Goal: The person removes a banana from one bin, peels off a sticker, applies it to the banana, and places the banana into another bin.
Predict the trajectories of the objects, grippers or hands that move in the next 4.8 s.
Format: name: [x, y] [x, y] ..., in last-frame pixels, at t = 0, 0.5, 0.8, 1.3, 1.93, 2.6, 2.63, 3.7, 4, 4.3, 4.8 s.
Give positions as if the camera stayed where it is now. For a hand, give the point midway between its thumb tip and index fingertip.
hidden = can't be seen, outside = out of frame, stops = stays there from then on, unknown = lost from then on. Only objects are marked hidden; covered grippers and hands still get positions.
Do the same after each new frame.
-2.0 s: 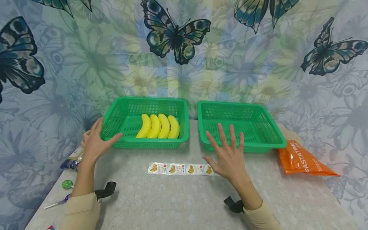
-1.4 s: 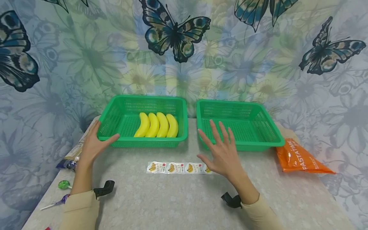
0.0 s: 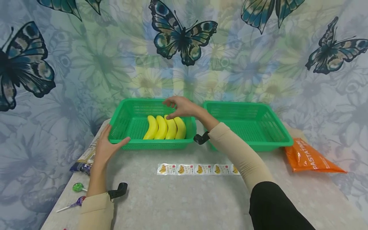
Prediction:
yellow banana: [153, 127] [153, 127] [153, 127] [153, 127] [152, 128] [150, 129] [150, 129] [152, 122] [157, 117] [164, 113] [179, 123]
right hand: [160, 112] [156, 110] [154, 115] [149, 118] [149, 122] [145, 127] [145, 127] [146, 118] [153, 113] [161, 108] [175, 119]

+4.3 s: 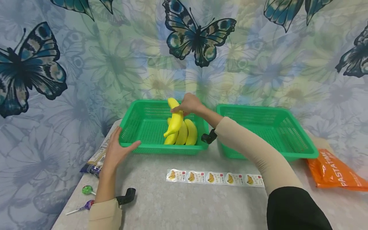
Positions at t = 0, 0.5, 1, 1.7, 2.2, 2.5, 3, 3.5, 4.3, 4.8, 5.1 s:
yellow banana: [176, 117] [192, 129] [209, 146] [222, 190] [225, 210] [225, 214] stops
right hand: [173, 111] [187, 124] [201, 137] [214, 175] [216, 194] [216, 199] [217, 203] [217, 204] [219, 204] [219, 205] [217, 202]

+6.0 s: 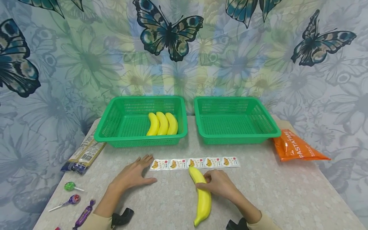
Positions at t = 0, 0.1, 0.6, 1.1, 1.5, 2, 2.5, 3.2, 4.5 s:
right hand: [195, 184] [195, 183] [190, 170] [164, 164] [155, 165] [153, 164] [153, 165] [152, 162] [159, 160]

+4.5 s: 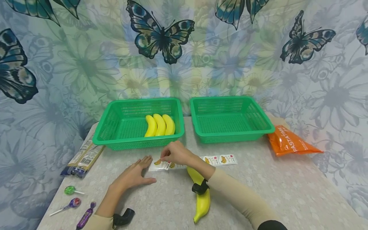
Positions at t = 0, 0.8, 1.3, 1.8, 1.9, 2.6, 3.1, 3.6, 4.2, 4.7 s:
white sticker with banana picture: [162, 164] [175, 160] [180, 160] [187, 164] [189, 165] [198, 180] [200, 185] stops
left hand: [150, 169] [165, 167] [190, 179] [193, 181] [193, 182] [193, 182] [192, 182] [192, 177] stops
right hand: [157, 160] [172, 154] [175, 155] [184, 158] [185, 159] [196, 176] [198, 181] stops

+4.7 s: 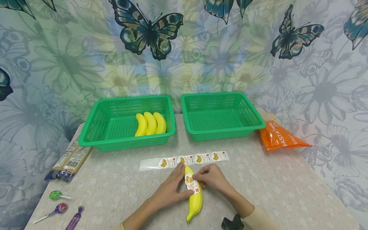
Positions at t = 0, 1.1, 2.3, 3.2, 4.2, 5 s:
left hand: [184, 177] [184, 176] [183, 170] [185, 180] [190, 127] [192, 118]

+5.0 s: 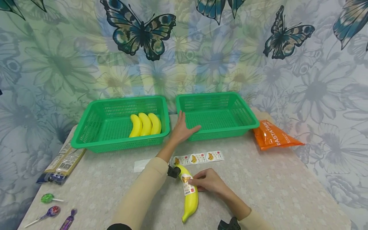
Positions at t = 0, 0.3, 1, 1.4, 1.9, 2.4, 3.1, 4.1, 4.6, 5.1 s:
yellow banana: [190, 192] [191, 192] [193, 189] [204, 183] [222, 153] [229, 116] [224, 106] [226, 114] stops
white sticker with banana picture: [189, 185] [188, 186] [190, 183] [201, 177] [218, 147] [225, 112] [222, 102] [224, 113] [226, 114] [227, 114]
right hand: [185, 182] [185, 183] [188, 179] [199, 173] [217, 143] [224, 109] [221, 102] [223, 113] unknown

